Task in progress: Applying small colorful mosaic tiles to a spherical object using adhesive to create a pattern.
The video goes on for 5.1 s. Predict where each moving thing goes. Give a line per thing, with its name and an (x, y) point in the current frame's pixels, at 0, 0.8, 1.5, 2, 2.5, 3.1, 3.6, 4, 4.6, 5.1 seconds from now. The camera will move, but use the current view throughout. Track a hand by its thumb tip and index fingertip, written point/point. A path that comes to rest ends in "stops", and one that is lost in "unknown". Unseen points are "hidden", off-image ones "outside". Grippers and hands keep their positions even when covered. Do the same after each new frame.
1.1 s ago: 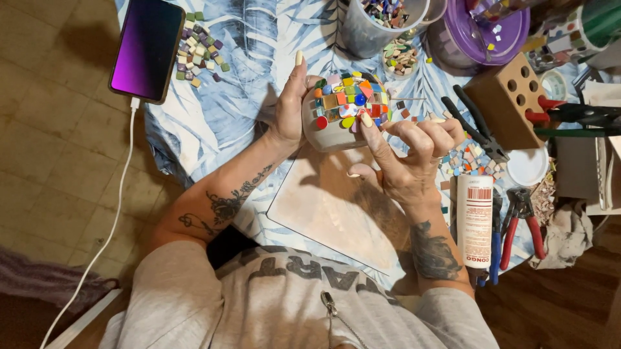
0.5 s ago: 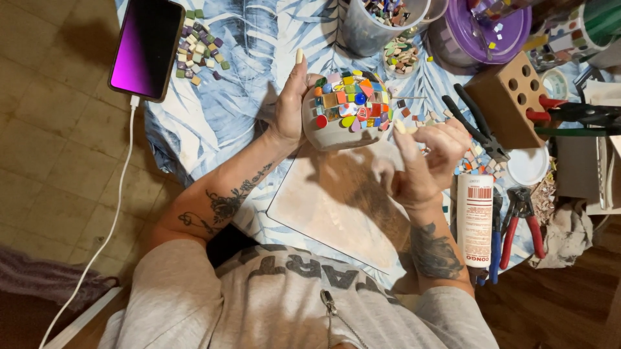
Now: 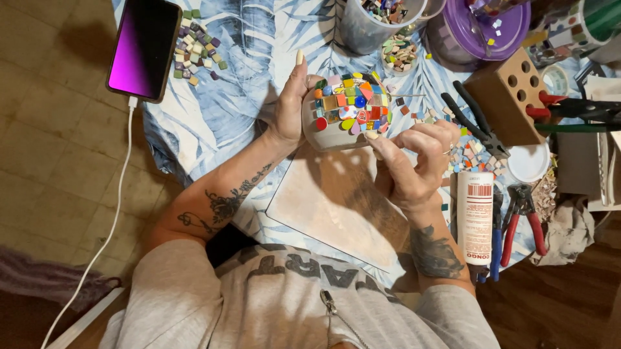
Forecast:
round mosaic-tiled pot: (346, 111) (347, 114) (344, 115) (344, 121) (344, 124) (329, 109) (309, 89) (309, 95) (314, 102) (249, 134)
left hand: (301, 59)/(310, 104) (302, 61)/(318, 104) (303, 62)/(326, 105) (302, 66)/(324, 104) (300, 65)/(320, 106) (276, 47)/(291, 94) (248, 30)/(266, 79) (254, 32)/(279, 72) (262, 41)/(277, 84) (166, 126)/(173, 118)
right hand: (367, 144)/(372, 134) (372, 133)/(370, 132) (447, 164)/(440, 143) (428, 160)/(437, 159) (388, 176)/(392, 168) (491, 161)/(494, 167) (492, 158)/(490, 167) (483, 154)/(484, 164) (483, 154)/(485, 165) (489, 159)/(493, 177)

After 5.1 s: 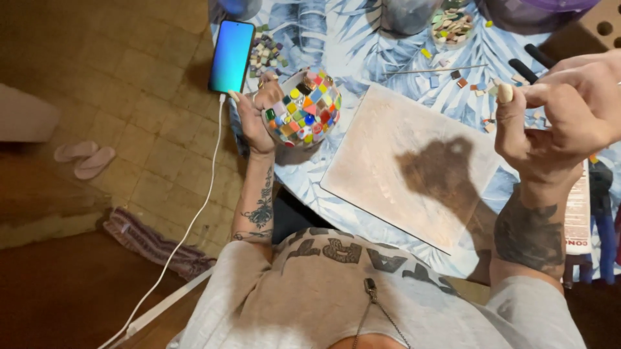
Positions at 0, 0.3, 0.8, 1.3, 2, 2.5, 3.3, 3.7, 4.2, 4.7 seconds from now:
round mosaic-tiled pot: (302, 110) (292, 126) (319, 125) (337, 124) (372, 60) (355, 45) (366, 59) (364, 60) (365, 59) (371, 66)
long thin stick: (436, 70) (436, 70) (436, 70) (436, 70) (436, 70) (423, 67) (501, 63) (454, 52) (501, 33) (479, 62)
left hand: (239, 103)/(246, 100) (224, 107)/(262, 127) (260, 101)/(301, 122) (276, 101)/(319, 117) (321, 17)/(342, 58) (302, 20)/(335, 36) (319, 23)/(349, 52) (322, 20)/(343, 55) (320, 20)/(344, 57) (328, 27)/(353, 59)
right hand: (508, 80)/(524, 104) (485, 88)/(498, 112) (373, 144)/(389, 96) (369, 154)/(370, 150) (433, 110)/(448, 114) (435, 63)/(435, 60) (493, 72)/(495, 46) (461, 40)/(453, 49) (500, 24)/(486, 36) (512, 32)/(484, 51)

